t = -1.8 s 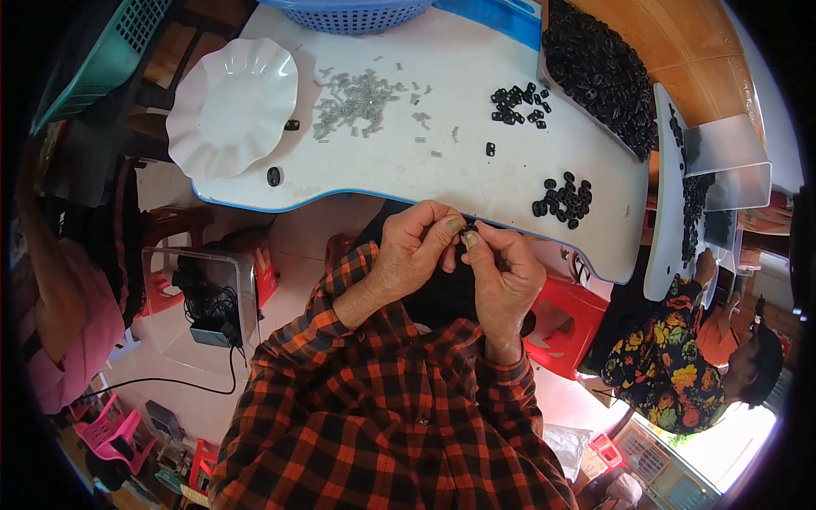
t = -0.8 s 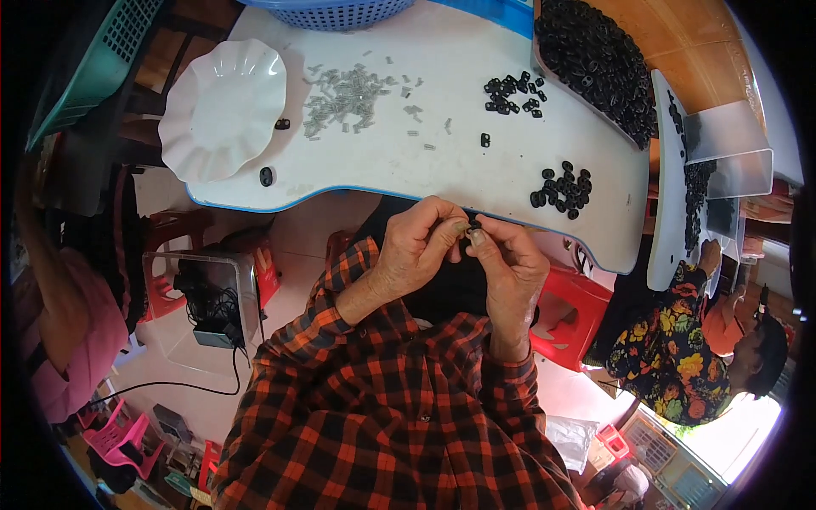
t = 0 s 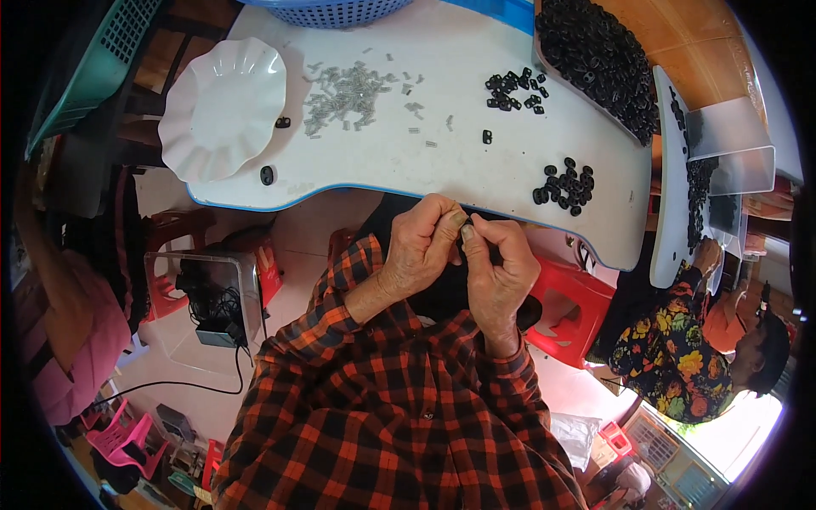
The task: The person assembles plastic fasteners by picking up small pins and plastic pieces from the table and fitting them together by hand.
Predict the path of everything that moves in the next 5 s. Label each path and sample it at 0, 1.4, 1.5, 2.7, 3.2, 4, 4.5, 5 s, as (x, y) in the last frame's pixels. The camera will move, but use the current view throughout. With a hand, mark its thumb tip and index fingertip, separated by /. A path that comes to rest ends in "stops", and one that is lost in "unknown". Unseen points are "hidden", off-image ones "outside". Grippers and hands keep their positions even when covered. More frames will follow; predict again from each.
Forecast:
small black plastic fastener insert: (467, 223) (525, 245) (526, 245) (526, 234) (518, 227) (513, 225) (509, 226) (503, 232)
black oval plastic fastener shell: hidden (550, 189) (551, 189) (503, 219) (495, 222) (497, 230) (491, 224) (488, 226)
left hand: (461, 214)/(460, 222) (541, 195)/(545, 184) (544, 194)/(548, 182) (499, 228)/(510, 202) (493, 230)/(498, 216) (494, 236)/(499, 219) (486, 235)/(497, 213) (485, 237)/(493, 213)
right hand: (472, 230)/(479, 221) (527, 252)/(530, 243) (527, 252)/(530, 243) (529, 244)/(533, 232) (522, 242)/(526, 229) (522, 231)/(526, 221) (519, 237)/(522, 225) (510, 245)/(514, 234)

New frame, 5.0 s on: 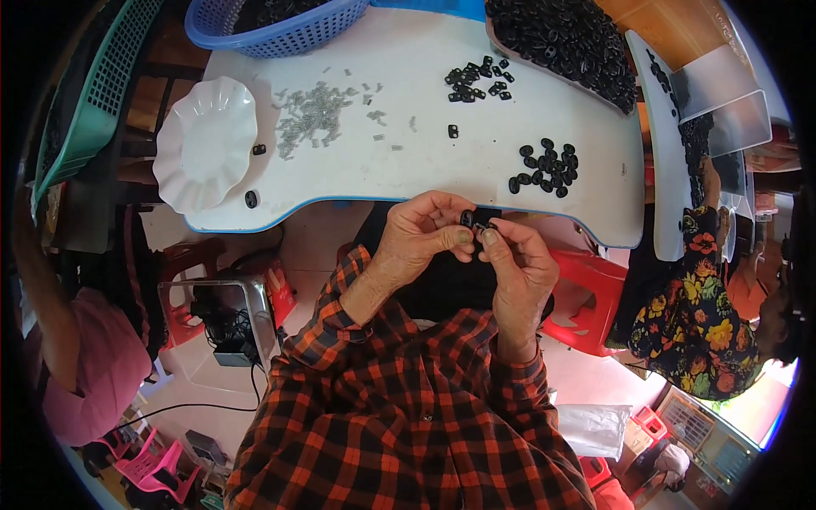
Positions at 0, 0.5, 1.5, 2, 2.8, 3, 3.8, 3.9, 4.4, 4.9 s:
small black plastic fastener insert: (482, 223) (481, 223) (479, 226) (475, 225) (475, 232) (474, 232) (476, 253) (478, 262) (479, 251) (478, 252)
black oval plastic fastener shell: (467, 219) (469, 221) (470, 225) (468, 225) (469, 232) (468, 233) (472, 253) (474, 262) (476, 251) (474, 252)
left hand: (465, 231)/(471, 206) (466, 233)/(472, 208) (469, 238)/(473, 213) (467, 238)/(472, 214) (466, 241)/(472, 219) (465, 243)/(472, 221) (469, 264)/(477, 247) (471, 269)/(479, 252) (473, 268)/(482, 243) (474, 268)/(481, 238)
right hand: (491, 235)/(495, 224) (488, 237)/(492, 224) (484, 235)/(486, 224) (483, 232)/(483, 224) (483, 237)/(477, 230) (480, 238)/(477, 233) (479, 258)/(483, 257) (481, 267)/(485, 265) (487, 250)/(484, 253) (489, 256)/(483, 256)

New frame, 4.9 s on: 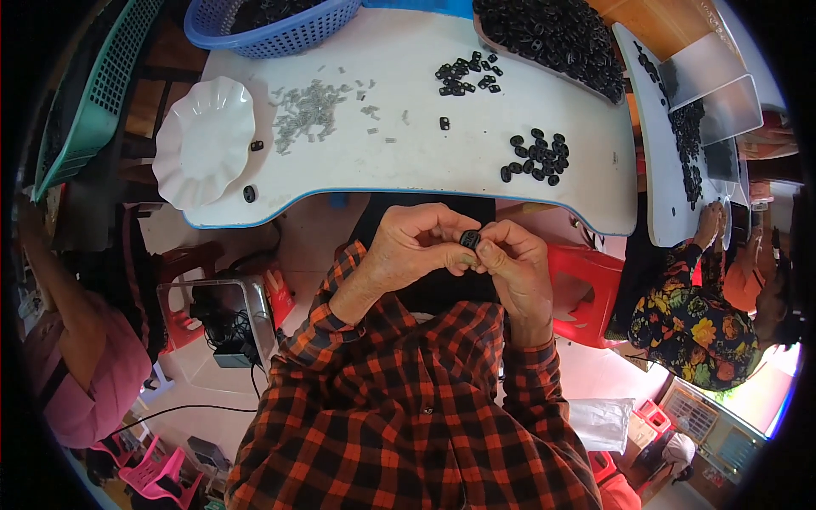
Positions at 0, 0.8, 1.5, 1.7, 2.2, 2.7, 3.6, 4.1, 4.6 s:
small black plastic fastener insert: (473, 240) (449, 230) (438, 241) (437, 244) (440, 256) (429, 256) (434, 257) (437, 256) (441, 258)
black oval plastic fastener shell: (469, 240) (445, 230) (435, 241) (435, 244) (437, 256) (426, 257) (433, 258) stops
left hand: (470, 255)/(475, 226) (447, 247)/(448, 216) (439, 258)/(439, 227) (439, 263)/(439, 232) (442, 273)/(438, 244) (432, 275)/(431, 243) (442, 280)/(437, 247) (441, 274)/(442, 242) (442, 272)/(443, 243)
right hand: (484, 243)/(478, 244) (462, 235)/(461, 225) (448, 245)/(454, 234) (449, 251)/(455, 238) (445, 263)/(458, 251) (437, 264)/(448, 246) (441, 266)/(453, 252) stops

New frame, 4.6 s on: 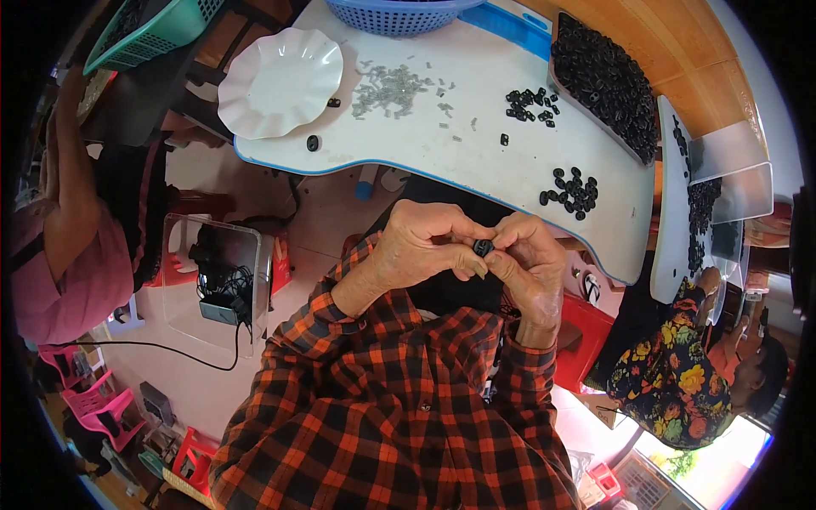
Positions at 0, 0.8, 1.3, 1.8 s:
small black plastic fastener insert: (485, 247) (486, 228) (485, 221) outside
black oval plastic fastener shell: (482, 247) (483, 228) (482, 220) outside
left hand: (481, 261)/(488, 236) (482, 244)/(493, 215) (480, 230)/(496, 208) (432, 4)/outside
right hand: (487, 255)/(501, 246) (500, 235)/(504, 225) (495, 234)/(502, 227) (478, 241)/(484, 238)

